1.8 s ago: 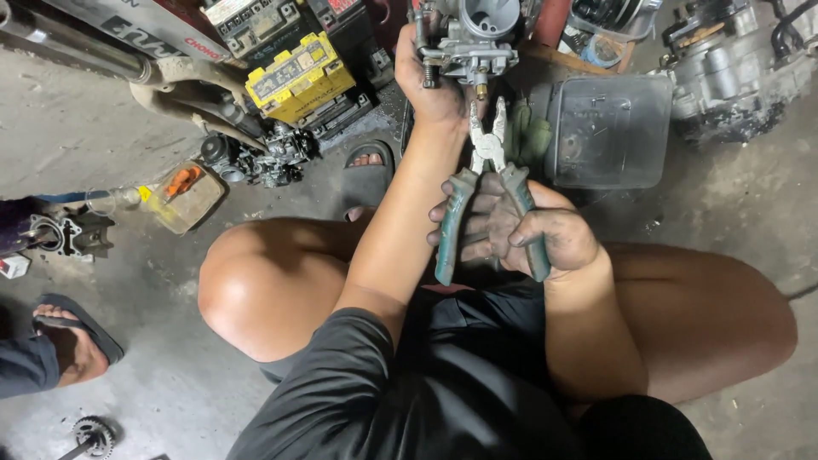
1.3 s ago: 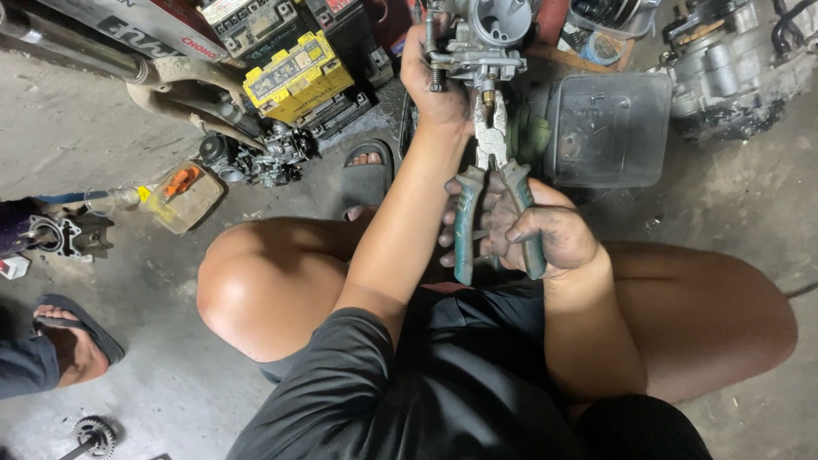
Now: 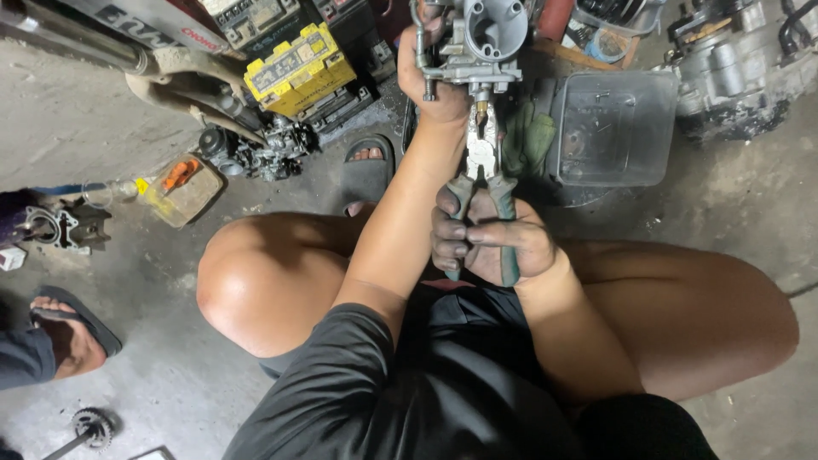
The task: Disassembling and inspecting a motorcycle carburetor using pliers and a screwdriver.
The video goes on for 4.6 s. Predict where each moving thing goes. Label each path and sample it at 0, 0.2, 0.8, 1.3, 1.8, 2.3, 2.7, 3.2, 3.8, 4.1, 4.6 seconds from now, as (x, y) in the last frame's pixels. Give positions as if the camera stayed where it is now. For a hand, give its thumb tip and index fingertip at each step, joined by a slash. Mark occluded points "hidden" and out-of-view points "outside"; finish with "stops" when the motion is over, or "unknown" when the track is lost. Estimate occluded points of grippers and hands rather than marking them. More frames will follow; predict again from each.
silver carburetor body: (478, 49) (472, 55) (474, 64) (498, 50) (486, 62) (476, 30) (478, 30) (492, 34) (505, 37) (511, 51) (513, 58)
green-handled pliers: (481, 189) (476, 194) (472, 199) (501, 190) (531, 180) (534, 153) (531, 135) (537, 132) (536, 135) (537, 136) (530, 132)
left hand: (439, 52)/(447, 28) (435, 50)/(438, 35) (456, 66)/(435, 39) (466, 43)/(440, 2) (458, 46)/(453, 17) (466, 14)/outside (477, 52)/outside (479, 83)/outside (497, 91)/outside (513, 112)/(519, 2) (498, 103)/(522, 4)
right hand: (479, 238)/(455, 210) (475, 246)/(451, 219) (469, 253)/(445, 228) (501, 244)/(472, 212) (540, 226)/(514, 199) (530, 197)/(494, 153) (520, 170)/(494, 131) (521, 167)/(498, 129) (515, 162)/(499, 144) (513, 166)/(505, 144) (512, 173)/(503, 138)

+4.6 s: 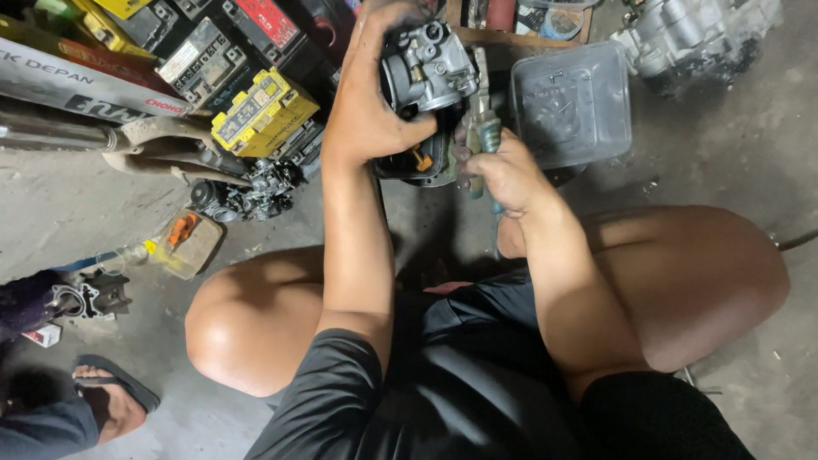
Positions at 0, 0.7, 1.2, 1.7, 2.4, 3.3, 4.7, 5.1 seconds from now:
silver carburetor body: (428, 66) (427, 71) (439, 46) (415, 61) (411, 60) (374, 83) (391, 72) (401, 77)
green-handled pliers: (484, 125) (482, 129) (501, 114) (477, 120) (469, 120) (459, 132) (488, 110) (480, 120)
left hand: (430, 110)/(418, 17) (428, 119)/(421, 10) (451, 66)/(397, 3) (374, 47)/(374, 34) (369, 45)/(370, 33) (327, 82)/(329, 49) (332, 33)/(349, 18) (347, 31)/(377, 27)
right hand: (476, 169)/(460, 137) (464, 179)/(458, 143) (478, 164)/(469, 128) (460, 173)/(455, 138) (455, 161)/(445, 127) (460, 164)/(465, 111) (479, 159)/(477, 84) (490, 140)/(503, 63)

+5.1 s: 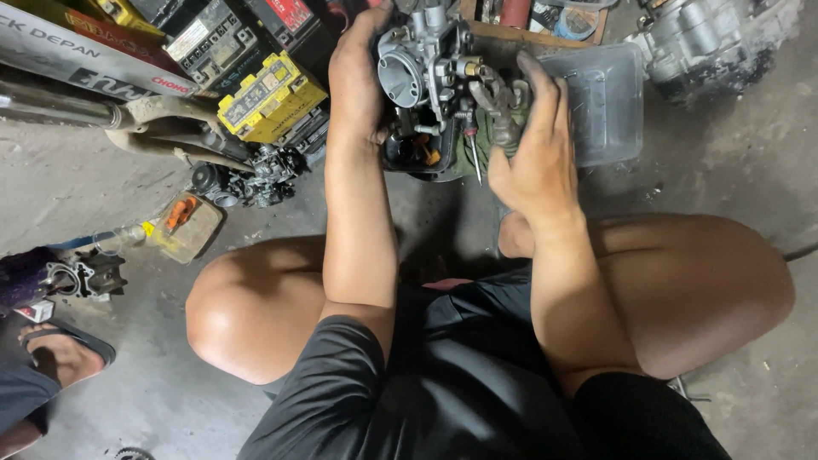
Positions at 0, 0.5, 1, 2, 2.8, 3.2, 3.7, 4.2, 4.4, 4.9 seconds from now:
silver carburetor body: (422, 66) (415, 69) (414, 65) (426, 44) (412, 56) (419, 52) (428, 51) (433, 52) (434, 55) (448, 54)
green-handled pliers: (500, 115) (515, 105) (511, 106) (515, 118) (483, 115) (487, 114) (492, 119) (495, 119) (497, 120) (506, 114)
left hand: (371, 16)/(400, 13) (369, 17)/(395, 20) (374, 17)/(399, 22) (389, 19)/outside (364, 15)/outside (370, 17)/(377, 0) (387, 27)/(389, 5) (390, 26)/(393, 6) (396, 30)/(402, 14) (410, 35)/(413, 14)
right hand: (508, 136)/(529, 57) (525, 133)/(548, 97) (514, 176)/(497, 106) (517, 160)/(513, 128) (478, 182)/(479, 111) (479, 171)/(477, 114) (476, 159)/(477, 137) (480, 155)/(478, 133) (476, 153)/(482, 138) (469, 157)/(525, 116)

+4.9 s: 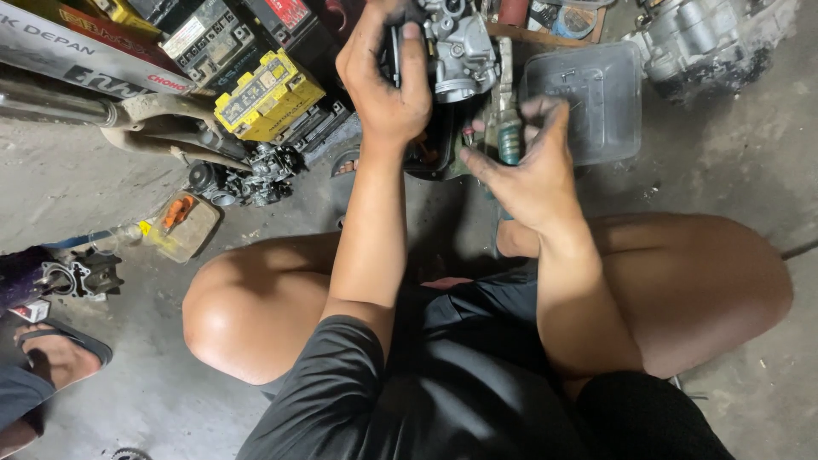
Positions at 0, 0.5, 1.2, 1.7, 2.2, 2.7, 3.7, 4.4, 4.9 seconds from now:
silver carburetor body: (447, 51) (454, 55) (459, 56) (461, 54) (463, 51) (466, 51) (445, 49) (445, 49) (433, 52)
left hand: (409, 33)/(413, 11) (426, 54)/(430, 30) (433, 51)/outside (411, 6)/outside (443, 11)/outside (446, 14)/outside (394, 20)/(411, 4) (391, 26)/(408, 4) (383, 25)/(392, 0)
right hand: (469, 156)/(525, 114) (475, 150)/(476, 121) (485, 164)/(482, 140) (502, 146)/(498, 116) (504, 148)/(499, 123) (503, 154)/(494, 128) (493, 143)/(511, 101) (498, 144)/(507, 108) (497, 143)/(514, 99)

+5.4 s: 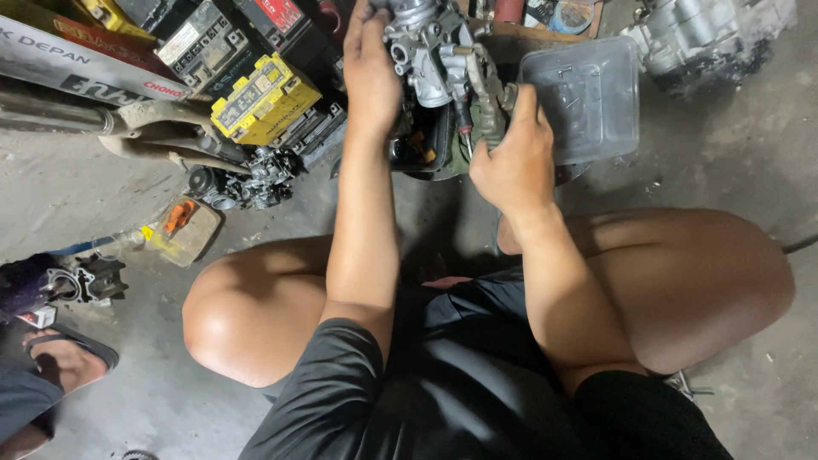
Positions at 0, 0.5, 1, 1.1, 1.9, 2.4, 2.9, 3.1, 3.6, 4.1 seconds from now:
silver carburetor body: (428, 51) (426, 52) (419, 51) (417, 52) (389, 54) (401, 57) (407, 63) (408, 68) (414, 74) (419, 63)
green-handled pliers: (488, 100) (485, 103) (509, 89) (498, 92) (483, 119) (485, 108) (475, 144) stops
left hand: (377, 24)/outside (372, 25)/outside (361, 31)/(373, 2) (359, 29)/outside (342, 30)/(363, 10) (347, 28)/(373, 20) (363, 34)/(375, 10) (359, 33)/(379, 14) (362, 29)/(387, 19) (360, 28)/(389, 17)
right hand: (489, 141)/(506, 98) (487, 137)/(510, 89) (488, 138)/(499, 82) (489, 136)/(499, 95) (476, 146)/(514, 114) (468, 150)/(498, 119) (477, 152)/(498, 115) (476, 153)/(501, 111) (477, 156)/(500, 114) (478, 148)/(502, 103)

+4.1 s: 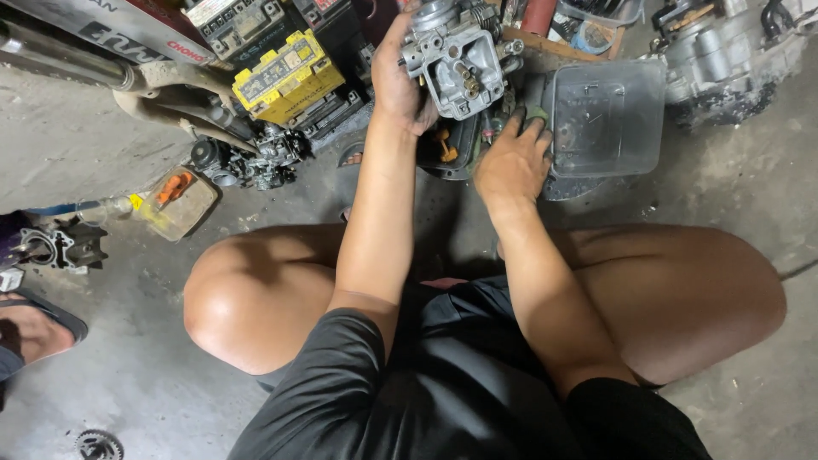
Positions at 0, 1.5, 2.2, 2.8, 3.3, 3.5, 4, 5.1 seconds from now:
silver carburetor body: (458, 61) (448, 56) (452, 56) (445, 55) (450, 52) (447, 45) (443, 26) (437, 32)
large screwdriver with black and red handle: hidden hidden hidden (514, 55) (534, 88) (520, 100) (469, 101) (534, 123)
left hand: (405, 18)/(434, 11) (401, 23)/(429, 11) (407, 26)/(436, 21) (410, 30)/(432, 19) (416, 31)/(440, 19) (416, 24)/(440, 13) (391, 27)/(421, 6) (378, 29)/outside
right hand: (496, 154)/(525, 112) (503, 100)/(510, 86) (500, 88)/(509, 67) (516, 74)/(522, 39) (551, 18)/(538, 10) (524, 67)/(523, 29) (483, 131)/(507, 77) (506, 157)/(518, 133)

